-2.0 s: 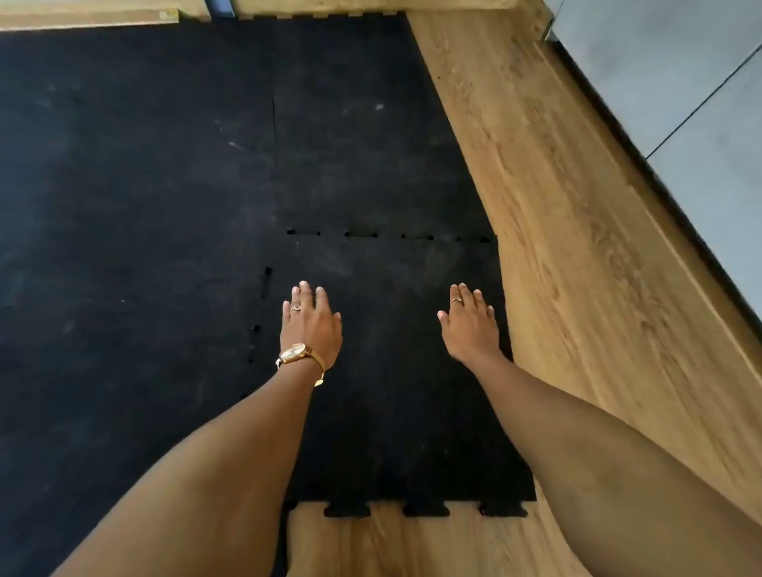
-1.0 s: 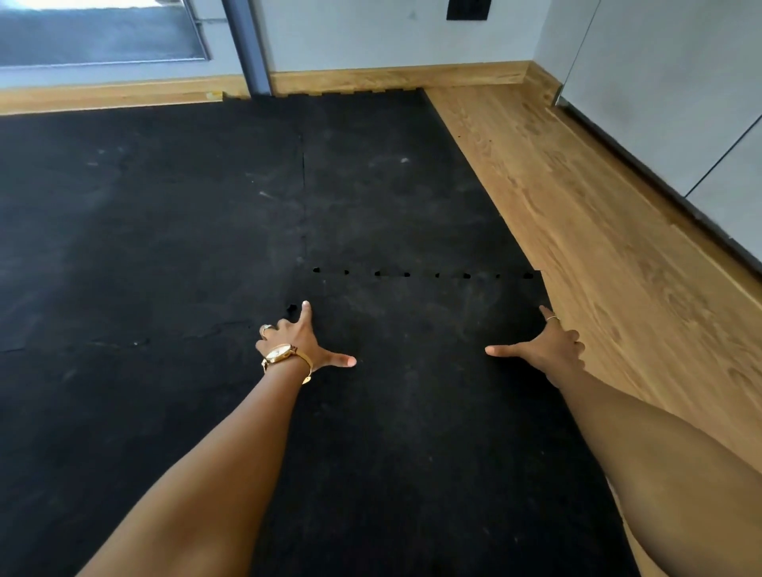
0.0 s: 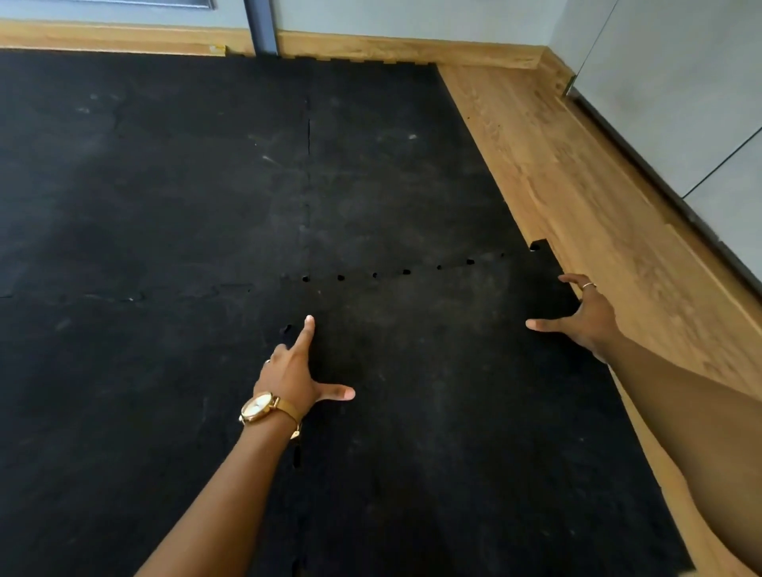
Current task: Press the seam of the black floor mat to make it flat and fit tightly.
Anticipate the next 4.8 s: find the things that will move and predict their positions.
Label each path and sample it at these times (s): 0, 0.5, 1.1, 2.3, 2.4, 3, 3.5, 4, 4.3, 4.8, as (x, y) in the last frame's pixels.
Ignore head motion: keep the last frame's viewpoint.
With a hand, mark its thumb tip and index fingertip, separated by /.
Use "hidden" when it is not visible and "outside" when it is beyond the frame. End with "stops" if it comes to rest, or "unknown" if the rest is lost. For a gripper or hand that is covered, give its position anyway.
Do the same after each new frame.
left hand: (354, 393)/(307, 313) (352, 390)/(314, 310) (350, 392)/(316, 314) (361, 387)/(331, 317) stops
right hand: (528, 322)/(559, 280) (526, 327)/(559, 289) (522, 329)/(558, 289) (531, 331)/(567, 297) (529, 331)/(565, 298) (516, 324)/(565, 298) (517, 327)/(562, 300) (520, 327)/(560, 301) (521, 326)/(559, 303) (519, 328)/(557, 307)

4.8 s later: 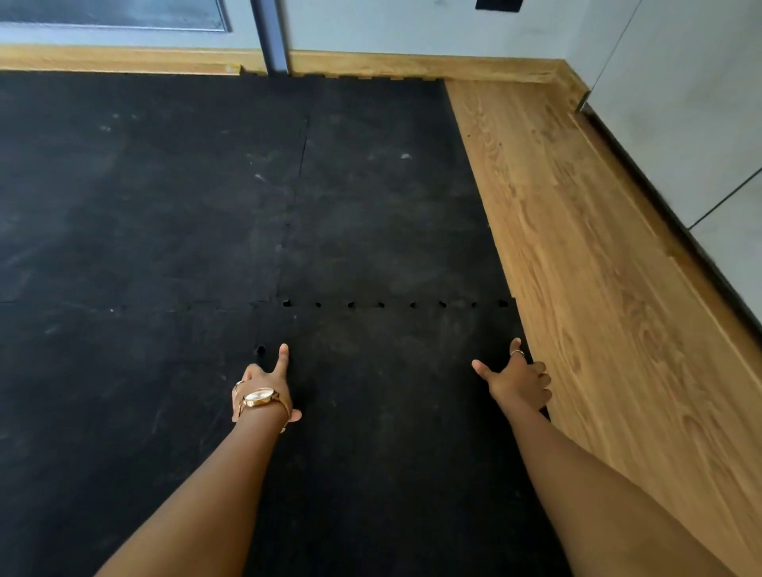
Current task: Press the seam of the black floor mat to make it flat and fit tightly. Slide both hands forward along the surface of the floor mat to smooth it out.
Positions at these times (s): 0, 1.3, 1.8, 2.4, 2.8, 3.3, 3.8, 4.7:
black interlocking floor mat tile: (393, 434) (390, 417) (391, 407) (395, 425) (394, 434) (395, 443) (399, 444) (396, 431)
left hand: (294, 415)/(280, 343) (317, 378)/(320, 289) (295, 373)/(279, 297) (278, 399)/(267, 357) (283, 453)/(257, 410) (290, 494)/(255, 448) (291, 502)/(257, 471) (298, 362)/(282, 327)
right hand: (476, 363)/(522, 343) (384, 365)/(376, 293) (327, 380)/(319, 301) (291, 432)/(287, 344) (290, 480)/(273, 384) (300, 506)/(268, 410) (326, 497)/(267, 409) (346, 415)/(335, 322)

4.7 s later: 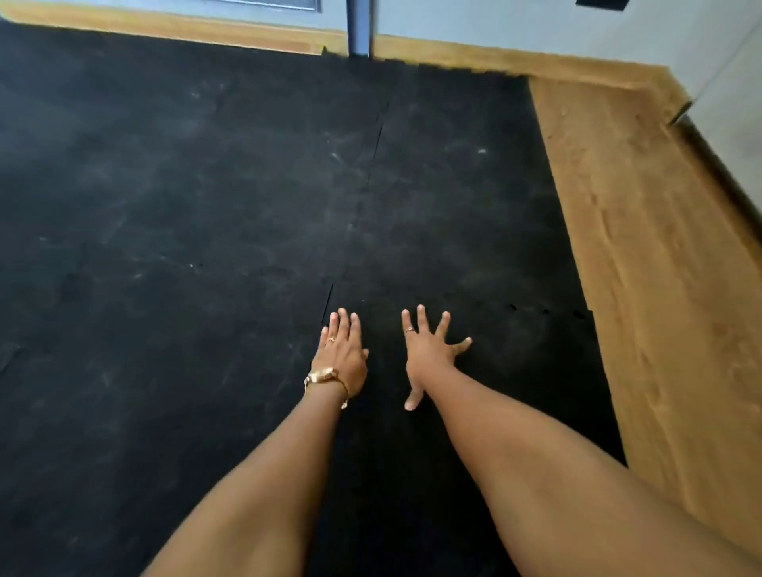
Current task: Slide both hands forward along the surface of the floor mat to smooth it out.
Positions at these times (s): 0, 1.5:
black interlocking floor mat tile: (458, 428) (440, 414)
left hand: (366, 343)/(353, 306) (469, 385)/(507, 317)
right hand: (408, 404)/(405, 308) (532, 391)/(564, 310)

